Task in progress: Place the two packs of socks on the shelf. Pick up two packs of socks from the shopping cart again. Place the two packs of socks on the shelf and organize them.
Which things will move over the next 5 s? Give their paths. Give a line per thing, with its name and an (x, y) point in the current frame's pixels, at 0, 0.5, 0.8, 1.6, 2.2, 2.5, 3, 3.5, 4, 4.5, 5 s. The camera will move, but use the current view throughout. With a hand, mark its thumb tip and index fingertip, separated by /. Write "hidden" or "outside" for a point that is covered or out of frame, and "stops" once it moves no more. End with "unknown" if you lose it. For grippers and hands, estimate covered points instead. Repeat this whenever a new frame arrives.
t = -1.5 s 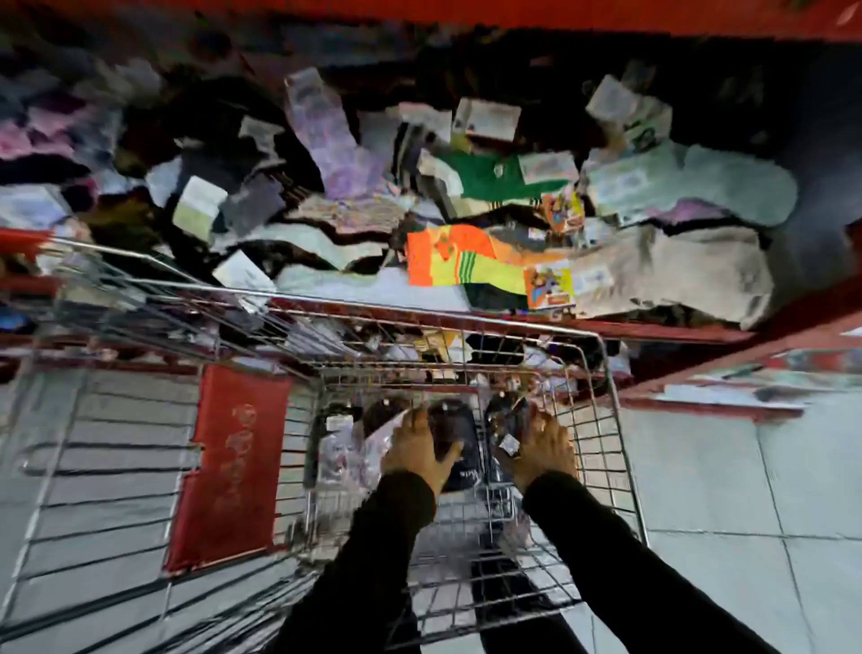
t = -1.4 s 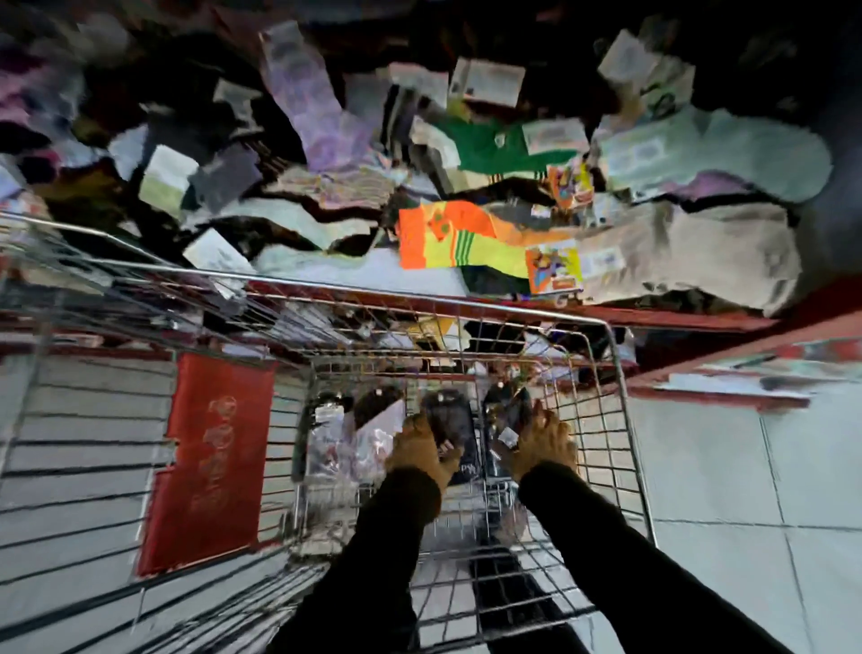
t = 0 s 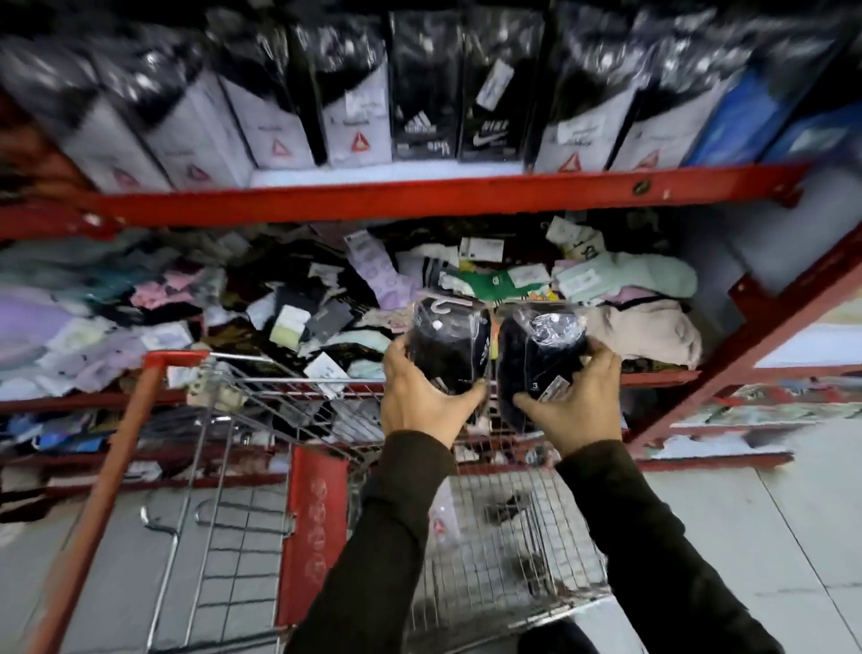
black Adidas sock pack: (448, 348) (399, 100) (374, 71) (423, 75) stops
black Nike sock pack: (539, 361) (548, 131) (529, 75) (504, 94) stops
grey and black Reebok sock pack with price sticker: (396, 513) (396, 513) (396, 513) (396, 513) (396, 513) (388, 505) (390, 504) (392, 503) (382, 456) (307, 286) (211, 75)
grey and black Reebok sock pack: (435, 503) (435, 503) (435, 503) (435, 503) (435, 503) (430, 498) (435, 495) (441, 496) (468, 452) (447, 277) (402, 85)
left hand: (485, 381)/(406, 337) (464, 158)/(358, 100) (431, 122)/(342, 85) (428, 159)/(376, 119) (386, 463)/(377, 455) (398, 519)/(370, 508) (411, 515)/(369, 511) (419, 516)/(367, 506) (414, 472)/(364, 476) (362, 324)/(266, 294) (286, 137)/(157, 86)
right hand: (513, 399)/(583, 352) (504, 189)/(605, 116) (476, 128)/(566, 74) (501, 165)/(561, 120) (439, 467)/(474, 437) (413, 518)/(457, 484) (411, 518)/(460, 488) (423, 520)/(468, 486) (446, 485)/(506, 436) (424, 341)/(486, 260) (358, 158)/(451, 73)

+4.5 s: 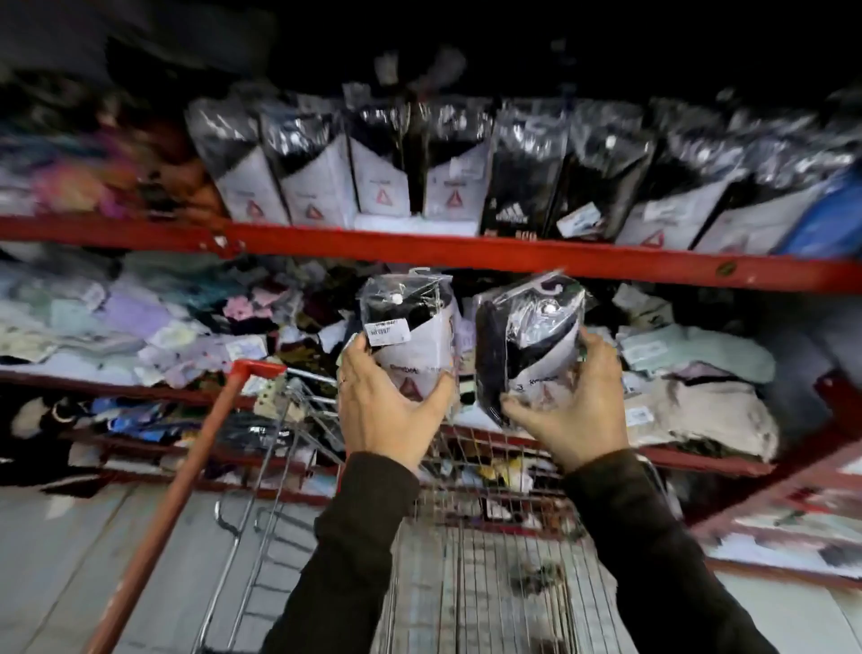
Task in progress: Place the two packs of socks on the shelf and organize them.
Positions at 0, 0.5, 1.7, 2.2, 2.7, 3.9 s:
black Adidas sock pack: (523, 182) (523, 182) (523, 182) (523, 182) (523, 182) (536, 201)
grey and black Reebok sock pack with price sticker: (408, 336) (370, 162) (371, 183) (379, 186) stops
grey and black Reebok sock pack: (531, 345) (518, 179) (442, 186) (449, 193) stops
left hand: (449, 377)/(368, 337) (413, 212)/(326, 167) (395, 220)/(350, 126) (392, 209)/(407, 124) (401, 220)/(406, 126) (525, 178)/(550, 123)
right hand: (502, 401)/(568, 333) (469, 235)/(559, 175) (464, 184)/(482, 138) (452, 203)/(437, 135) (446, 197)/(443, 114) (588, 215)/(585, 139)

